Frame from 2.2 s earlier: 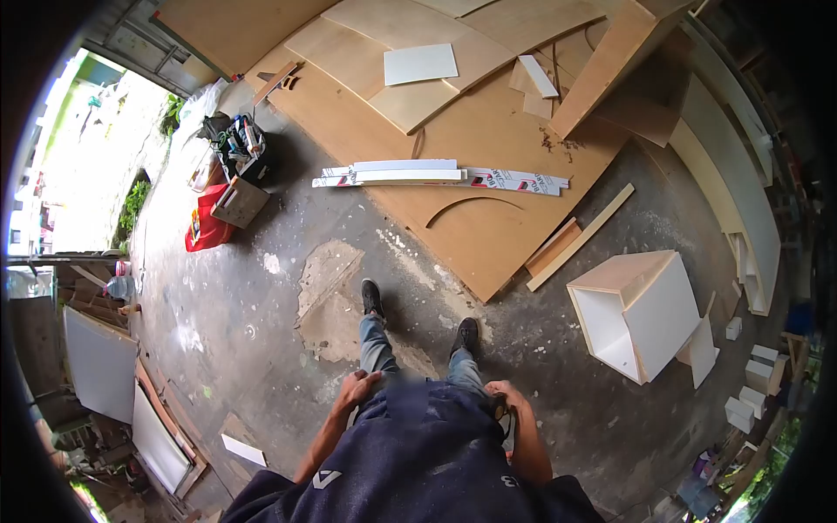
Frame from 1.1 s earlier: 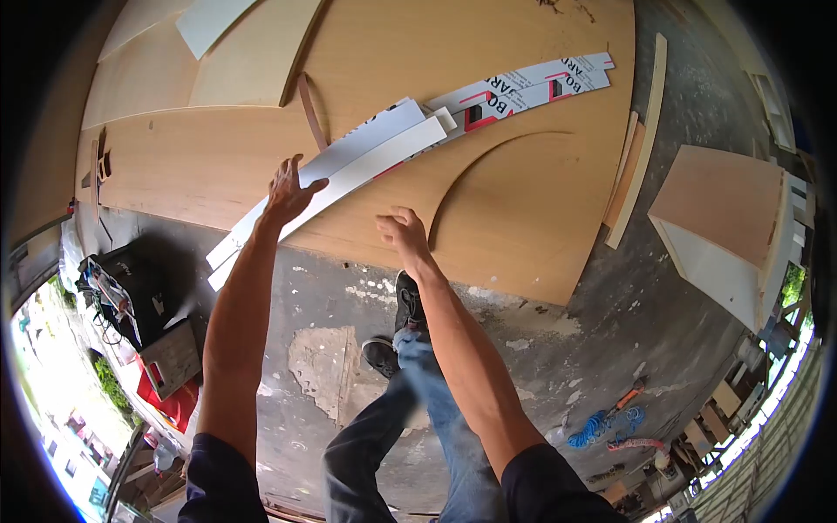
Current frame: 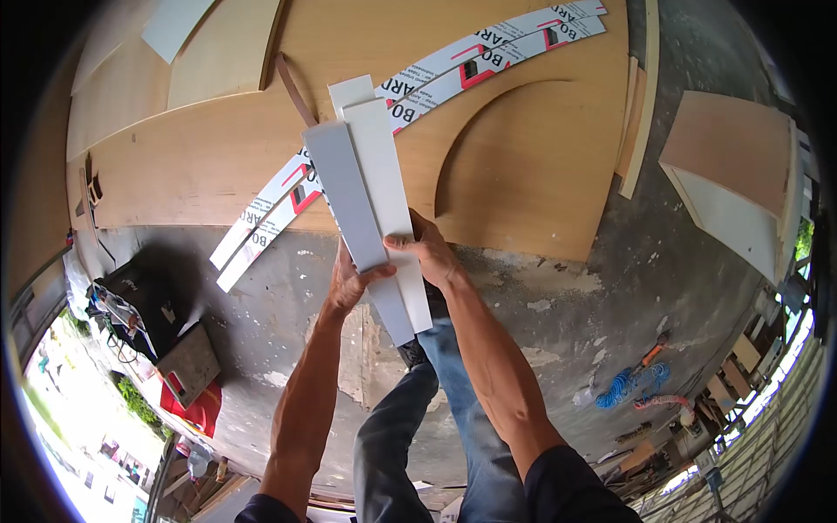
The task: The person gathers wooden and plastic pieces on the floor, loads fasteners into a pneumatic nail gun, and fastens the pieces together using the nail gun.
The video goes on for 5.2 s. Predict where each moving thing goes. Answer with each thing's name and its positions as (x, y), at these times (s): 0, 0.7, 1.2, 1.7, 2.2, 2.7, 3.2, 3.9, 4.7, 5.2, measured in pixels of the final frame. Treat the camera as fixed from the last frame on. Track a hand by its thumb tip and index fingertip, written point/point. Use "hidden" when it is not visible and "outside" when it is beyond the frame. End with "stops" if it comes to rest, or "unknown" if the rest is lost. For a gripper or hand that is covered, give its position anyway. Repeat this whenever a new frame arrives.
bundle of white plastic strips: (353, 222) (623, 454) (600, 382) (587, 349) (559, 315) (519, 291) (514, 305) (556, 325) (539, 323) (539, 323)
bundle of white-faced wooden strips: (388, 207) (631, 424) (654, 407) (654, 373) (646, 309) (634, 279) stops
white plastic strip with printed film: hidden hidden hidden hidden hidden hidden hidden (603, 347) (620, 341) (605, 341)
white-faced wooden strip: hidden hidden hidden hidden hidden hidden hidden (634, 322) (645, 336) (626, 336)
left hand: (392, 271)/(372, 229) (574, 467)/(581, 434) (578, 400)/(594, 379) (581, 365)/(592, 340) (561, 330)/(574, 306) (527, 324)/(530, 303) (526, 337)/(533, 330) (574, 369)/(586, 367) (618, 341)/(623, 340) (599, 327)/(599, 317)
right hand: (384, 242)/(385, 211) (603, 457)/(622, 419) (645, 423)/(662, 412) (645, 384)/(664, 376) (643, 314)/(660, 303) (631, 295)/(649, 283) (648, 316)/(654, 311) (645, 343)/(647, 339) (637, 364)/(644, 358) (625, 362)/(633, 352)

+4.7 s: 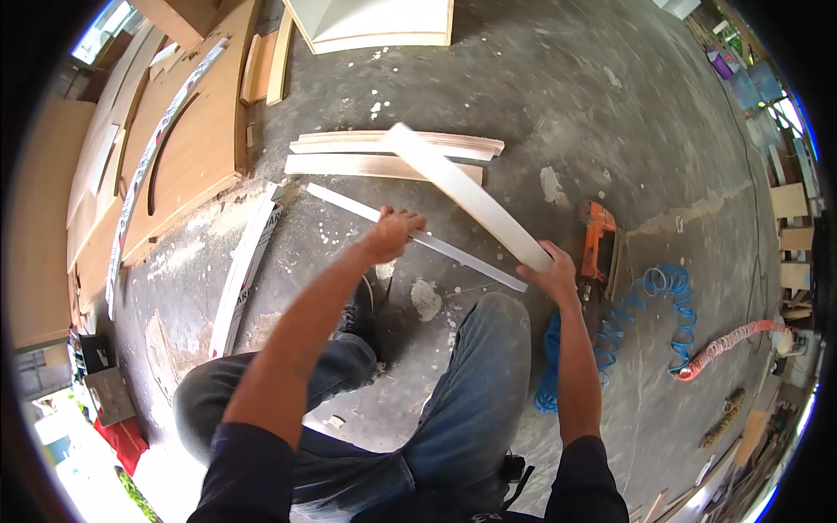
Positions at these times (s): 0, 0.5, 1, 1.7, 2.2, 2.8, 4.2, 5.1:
orange pneumatic nail gun: (599, 242) (599, 242) (599, 242) (599, 242) (599, 242) (596, 237) (562, 281) (562, 281)
white plastic strip with printed film: (416, 237) (422, 266) (422, 268) (405, 248) (473, 156) (397, 249) (404, 237) (403, 236)
white-faced wooden strip: (471, 197) (435, 227) (439, 239) (421, 239) (500, 148) (407, 243) (407, 243) hidden
left hand: (411, 240)/(419, 232) (354, 238)/(324, 220) (355, 250)/(325, 233) (443, 264)/(404, 266) (473, 193)/(456, 171) (388, 260)/(394, 240) (415, 253)/(412, 218) (469, 237)/(487, 203)
right hand: (524, 265)/(537, 246) (495, 279)/(502, 253) (486, 281)/(493, 251) (461, 292)/(466, 274) (477, 254)/(472, 238) (580, 260)/(598, 249) (500, 211)/(501, 217) (502, 213)/(504, 216)

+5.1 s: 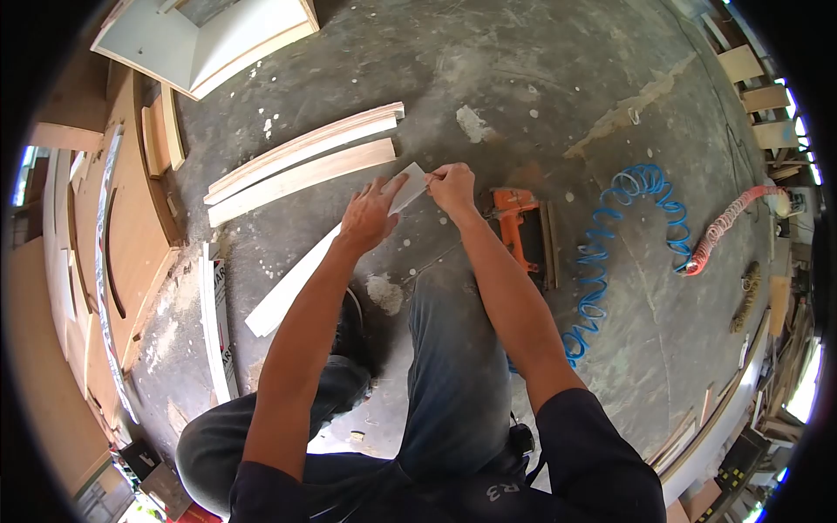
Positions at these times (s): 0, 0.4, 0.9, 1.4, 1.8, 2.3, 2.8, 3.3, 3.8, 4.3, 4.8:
orange pneumatic nail gun: (518, 225) (518, 225) (518, 225) (515, 225) (514, 225) (513, 223) (512, 223) (512, 221) (521, 212) (456, 173) (454, 180)
white plastic strip with printed film: (333, 243) (331, 243) (330, 245) (330, 249) (331, 250) (336, 247) (336, 247) (335, 249) (319, 255) stops
blue coiled air hose: (598, 248) (598, 248) (598, 248) (598, 248) (598, 248) (598, 248) (598, 248) (598, 248) (593, 255) (582, 243) (578, 245)
left hand: (397, 218)/(401, 175) (406, 198)/(429, 166) (405, 202)/(428, 173) (404, 201)/(426, 172) (404, 202)/(426, 174) (405, 204)/(422, 176) (405, 204)/(423, 177) (407, 202)/(426, 174) (407, 203)/(425, 176) (408, 203)/(425, 168) (408, 205)/(426, 167)
right hand: (428, 175)/(433, 177) (431, 175)/(434, 176) (492, 224)/(496, 220) (505, 256)/(519, 241) (505, 257)/(519, 239) (504, 257)/(517, 240) (504, 257)/(517, 240) (503, 255)/(517, 239) (521, 245)/(529, 235) (471, 210)/(474, 216) (468, 215)/(471, 222)

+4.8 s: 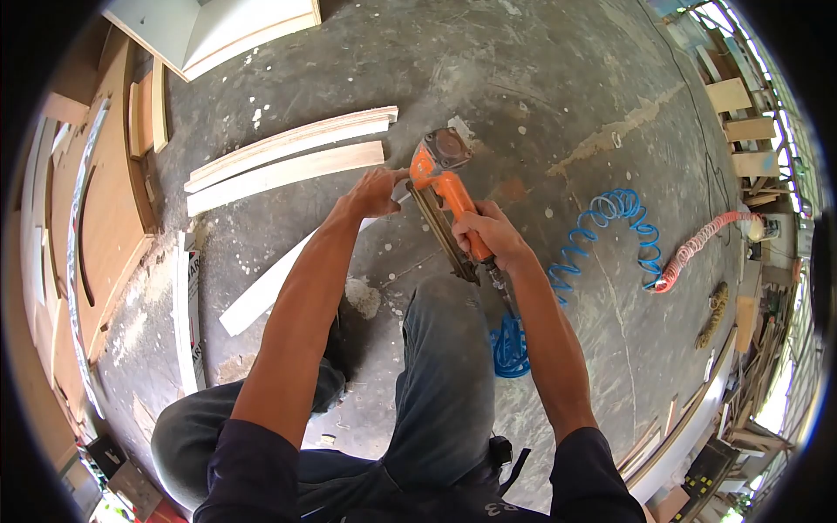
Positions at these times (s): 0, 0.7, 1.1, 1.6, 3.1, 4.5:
orange pneumatic nail gun: (447, 190) (444, 189) (441, 190) (494, 216) (615, 249) hidden
white plastic strip with printed film: (297, 256) (298, 256) (298, 256) (299, 252) (311, 241) (311, 241)
blue coiled air hose: (566, 261) (568, 262) (567, 262) (572, 266) (526, 363) hidden
left hand: (393, 210)/(414, 174) (393, 208)/(412, 174) (394, 209)/(411, 177) (393, 213)/(404, 154) (540, 300)/(526, 255) unknown
right hand: (458, 225)/(460, 233) (454, 225)/(457, 233) (451, 226)/(454, 233) (500, 256)/(500, 256) (613, 281)/(600, 232) unknown

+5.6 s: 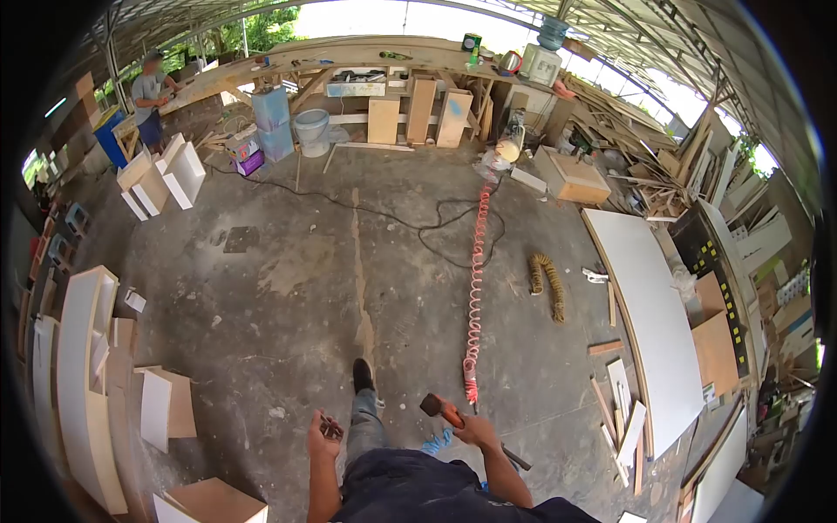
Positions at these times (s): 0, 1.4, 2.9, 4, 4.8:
orange pneumatic nail gun: (451, 414) (479, 143) (512, 105) (515, 105) (507, 80)
blue coiled air hose: (438, 442) (501, 159) hidden hidden (488, 77)
red coiled air hose: (476, 294) (486, 126) (504, 102) (507, 102) (512, 79)
silver strip of nails: hidden hidden hidden (493, 70) (519, 84)
left hand: (314, 412)/(320, 411) (441, 116)/(443, 116) (481, 70)/(480, 72) (497, 73)/(497, 74) (516, 83)/(519, 84)
right hand: (456, 434)/(459, 419) (481, 146)/(485, 144) (511, 105)/(515, 107) (513, 104)/(517, 107) (504, 79)/(510, 88)

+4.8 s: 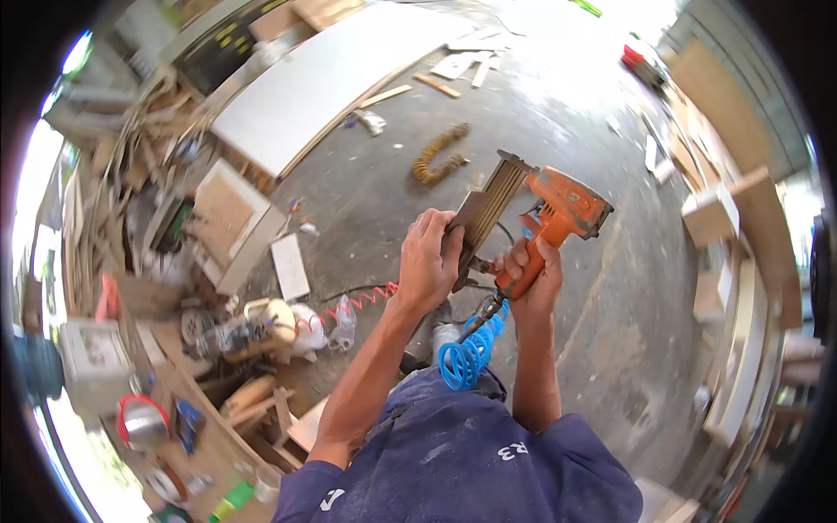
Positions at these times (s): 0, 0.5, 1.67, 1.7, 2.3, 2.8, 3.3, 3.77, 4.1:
orange pneumatic nail gun: (545, 226) (656, 278) (697, 179) (696, 179) (697, 155) (697, 139) (687, 112) (686, 109) (691, 104)
blue coiled air hose: (471, 346) (574, 289) (658, 166) (658, 165) (675, 144) (679, 134) (667, 103) (663, 94) (667, 89)
red coiled air hose: (347, 307) (592, 211) (653, 130) (654, 130) hidden hidden hidden hidden hidden
silver strip of nails: (460, 220) hidden (685, 158) (684, 157) (688, 138) (689, 125) (678, 100) hidden hidden
left hand: (460, 231)/(456, 221) (643, 248)/(649, 241) (684, 160)/(685, 157) (682, 159)/(684, 157) (684, 139)/(689, 141) (686, 123)/(689, 122) (677, 102)/(678, 102) (672, 79)/(669, 80) (662, 69)/(666, 79)
right hand: (545, 241)/(524, 220) (642, 284)/(636, 275) (694, 181)/(688, 175) (694, 179)/(688, 174) (696, 152)/(691, 151) (696, 138)/(691, 137) (685, 111)/(680, 109) (685, 109)/(682, 106) (689, 107)/(686, 104)

